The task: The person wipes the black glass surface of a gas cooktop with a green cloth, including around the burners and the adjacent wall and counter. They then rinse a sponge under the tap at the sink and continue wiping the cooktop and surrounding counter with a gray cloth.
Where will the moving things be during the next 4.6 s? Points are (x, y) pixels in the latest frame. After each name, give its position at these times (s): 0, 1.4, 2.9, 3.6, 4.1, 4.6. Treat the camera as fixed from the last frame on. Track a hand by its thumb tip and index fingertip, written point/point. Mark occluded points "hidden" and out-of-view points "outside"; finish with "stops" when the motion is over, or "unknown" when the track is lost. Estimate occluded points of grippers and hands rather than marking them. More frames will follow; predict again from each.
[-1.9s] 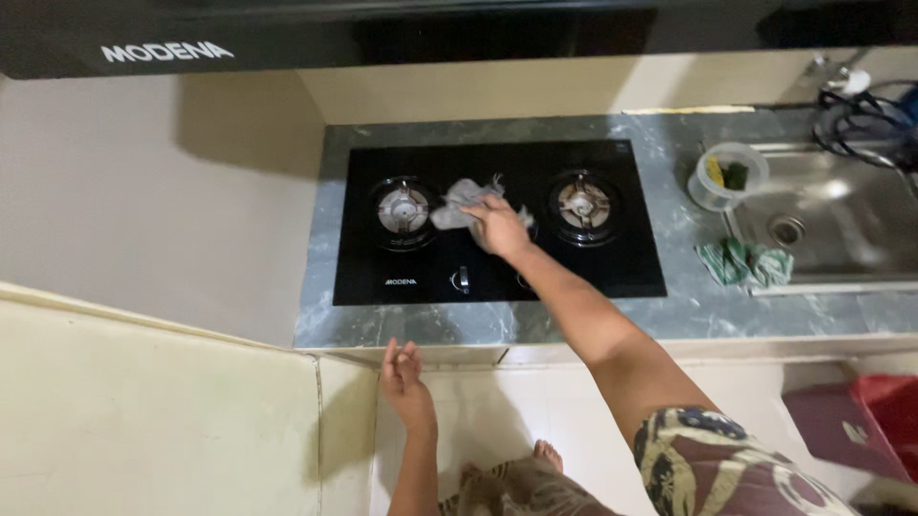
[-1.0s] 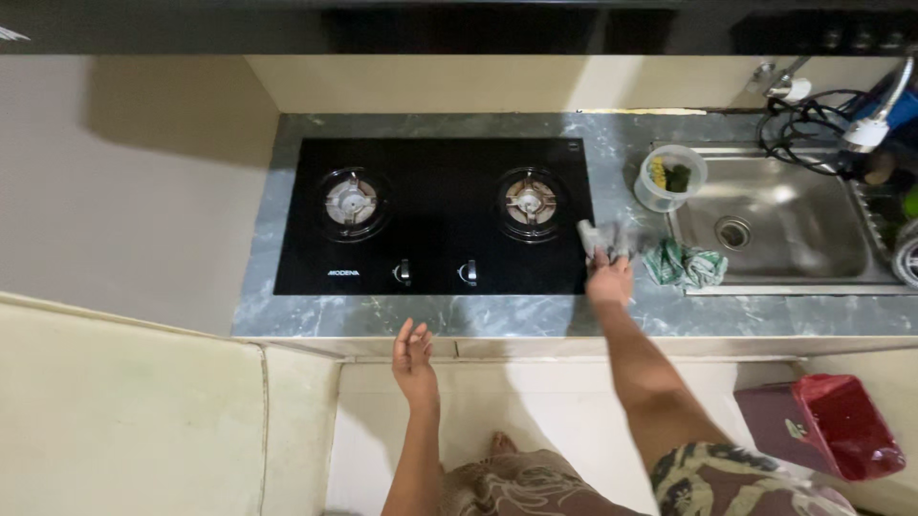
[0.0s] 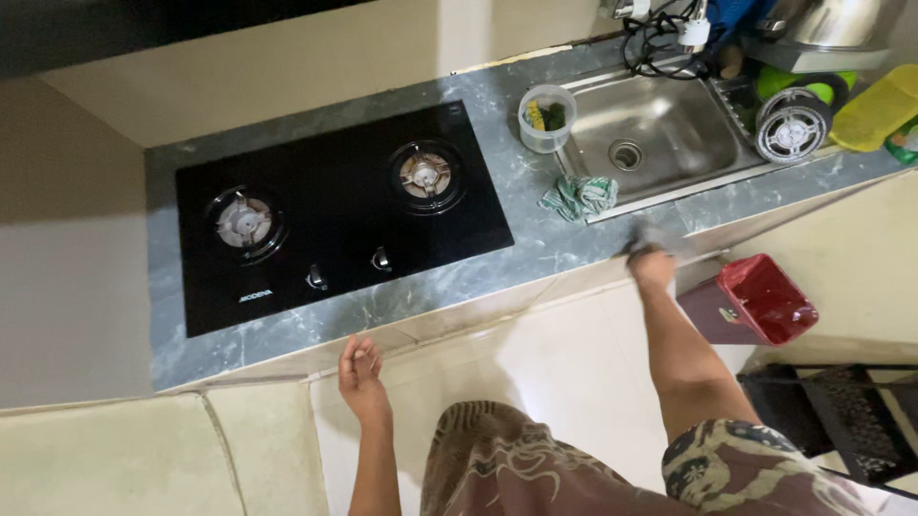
gray cloth: (648, 238) (670, 183) (674, 212) (702, 174) (701, 152) (625, 23)
green striped cloth: (579, 196) (584, 202) (609, 194) (575, 188) stops
clear plastic tub with sponge: (546, 118) (546, 118) (546, 118) (553, 86) (569, 31) (543, 59)
left hand: (361, 352)/(356, 338) (602, 210)/(586, 190) (630, 189)/(632, 170) (554, 90)/(535, 103) (567, 39)/(565, 51) (530, 75)/(527, 83)
right hand: (630, 245)/(628, 242) (655, 196)/(653, 175) (670, 215)/(659, 201) (704, 178)/(707, 163) (704, 152)/(709, 133) (629, 58)/(635, 28)

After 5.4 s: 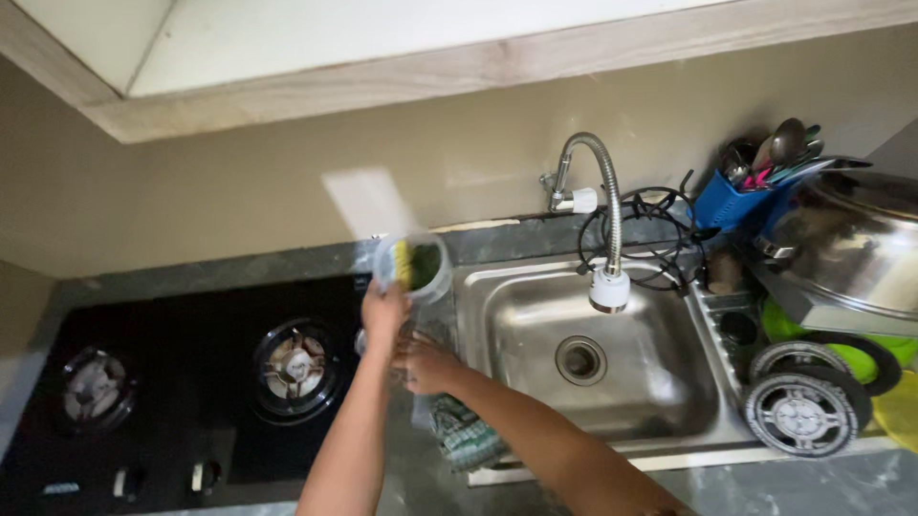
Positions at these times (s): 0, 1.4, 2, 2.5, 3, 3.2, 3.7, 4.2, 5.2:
gray cloth: (416, 348) (466, 511) outside outside outside outside outside outside outside
green striped cloth: (465, 433) outside outside (573, 499) outside outside outside outside hidden
clear plastic tub with sponge: (412, 267) (495, 246) stops
left hand: (398, 284)/(396, 282) outside outside outside outside outside outside outside outside
right hand: (406, 380)/(387, 362) outside outside outside outside outside outside outside outside

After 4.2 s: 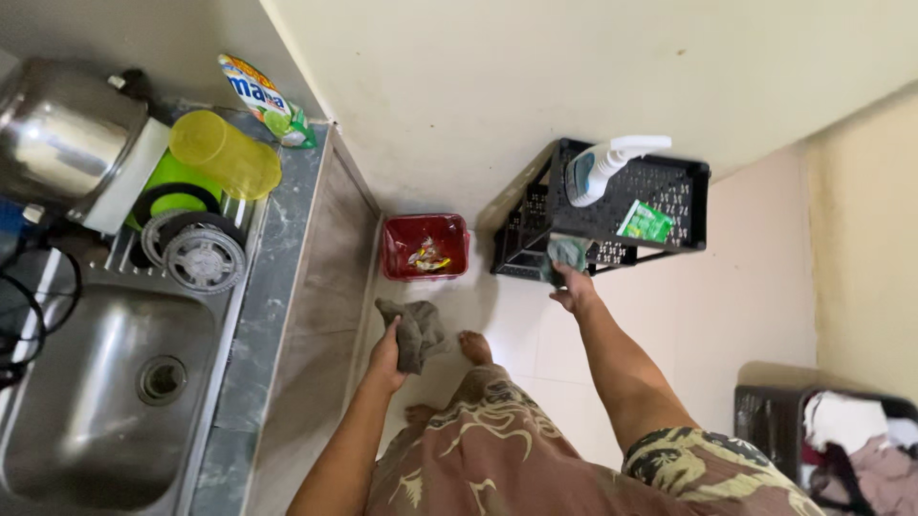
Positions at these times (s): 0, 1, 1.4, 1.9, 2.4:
gray cloth: (415, 331) (317, 368) (258, 454) (109, 506) (59, 438)
left hand: (395, 317)/(411, 317) (251, 435)/(262, 427) (232, 430)/(285, 384) outside/(135, 461) (66, 423)/(90, 405)
right hand: (551, 264)/(553, 264) (340, 363)/(299, 350) (305, 482)/(292, 498) (56, 515)/outside outside

